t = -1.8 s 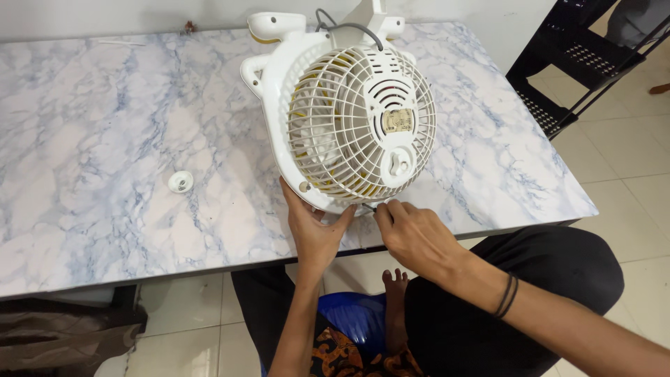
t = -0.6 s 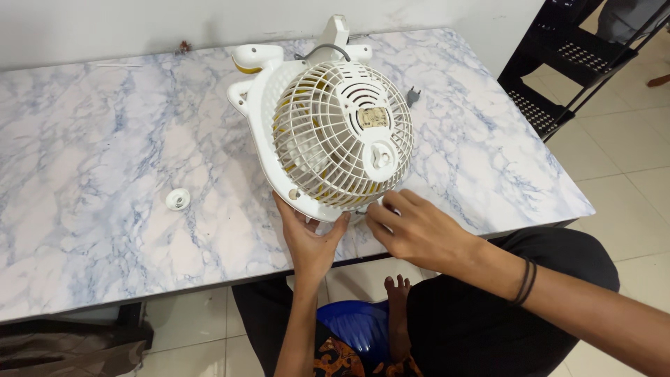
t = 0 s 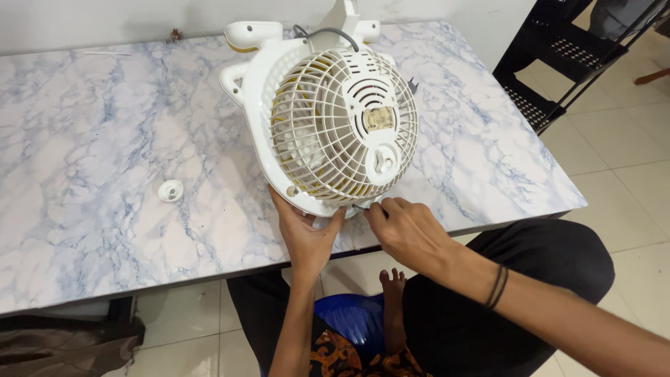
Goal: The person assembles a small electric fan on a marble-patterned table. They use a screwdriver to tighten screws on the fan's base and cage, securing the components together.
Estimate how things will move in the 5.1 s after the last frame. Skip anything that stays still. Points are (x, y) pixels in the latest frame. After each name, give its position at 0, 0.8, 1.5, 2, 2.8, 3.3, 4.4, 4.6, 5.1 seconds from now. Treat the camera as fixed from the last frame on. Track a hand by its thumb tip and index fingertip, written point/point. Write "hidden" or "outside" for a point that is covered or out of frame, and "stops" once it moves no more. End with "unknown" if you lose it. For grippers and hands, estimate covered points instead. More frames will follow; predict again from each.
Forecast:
white and yellow electric fan: (327, 117) (326, 120) (321, 124) (330, 123) (369, 127) (352, 123) (337, 128) (337, 128) (350, 139)
black-handled screwdriver: (372, 209) (374, 216) (360, 211) (371, 216) (381, 227) (369, 211) (438, 110) (439, 112) (493, 92)
left hand: (343, 209)/(272, 175) (342, 213)/(275, 174) (338, 212)/(271, 175) (343, 214)/(273, 177) (356, 205)/(305, 163) (332, 198)/(299, 156) (315, 211)/(287, 167) (320, 207)/(287, 168) (324, 209)/(300, 179)
right hand: (382, 223)/(381, 212) (396, 231)/(381, 210) (381, 218)/(361, 204) (384, 227)/(377, 214) (374, 229)/(377, 224) (375, 220)/(377, 208) (419, 124)/(422, 97) (424, 128)/(423, 108) (465, 100)/(459, 90)

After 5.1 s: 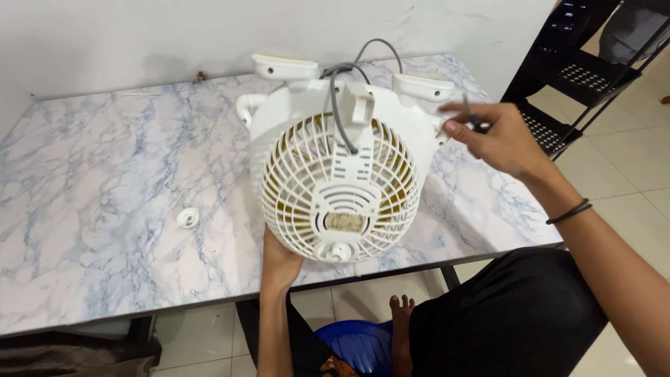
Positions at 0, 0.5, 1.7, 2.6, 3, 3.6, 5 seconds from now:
white and yellow electric fan: (340, 168) (340, 170) (337, 165) (341, 176) (348, 182) (335, 185) (320, 194)
black-handled screwdriver: (474, 119) (463, 121) (426, 103) (417, 129) (422, 149) (366, 142) (344, 194)
left hand: (319, 233)/(296, 205) (319, 236)/(291, 205) (326, 244)/(305, 215) (320, 242)/(308, 220) (321, 244)/(305, 216) (339, 250)/(314, 233) (308, 259)/(307, 249)
right hand: (446, 128)/(442, 118) (440, 125)/(437, 126) (411, 109)/(423, 128) (406, 140)/(422, 150) (414, 160)/(431, 160) (338, 177)/(354, 130) (339, 231)/(318, 181)

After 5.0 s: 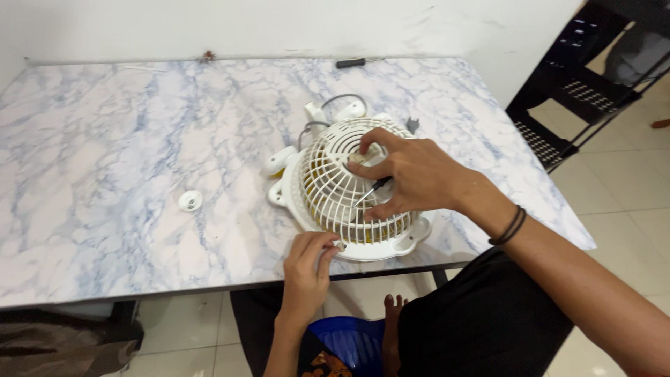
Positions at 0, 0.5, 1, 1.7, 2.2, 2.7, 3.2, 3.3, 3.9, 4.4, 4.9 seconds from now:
white and yellow electric fan: (351, 183) (356, 181) (358, 179) (364, 178) (359, 174) (364, 172) stops
black-handled screwdriver: (378, 185) (392, 177) (403, 121) (417, 133) (408, 125) (418, 125) (427, 123) (431, 122) stops
left hand: (332, 247)/(332, 237) (357, 252)/(358, 243) (369, 251)/(369, 243) (368, 258)/(368, 250) (370, 258)/(370, 251) (370, 257)/(369, 251) (369, 257)/(367, 249) (367, 257)/(365, 249) (361, 261)/(358, 257) stops
right hand: (371, 222)/(351, 170) (377, 206)/(363, 172) (373, 128)/(401, 95) (382, 152)/(405, 121) (371, 133)/(392, 118) (390, 142)/(402, 116) (399, 136)/(407, 114) (403, 134)/(410, 114) (414, 132)/(414, 117) stops

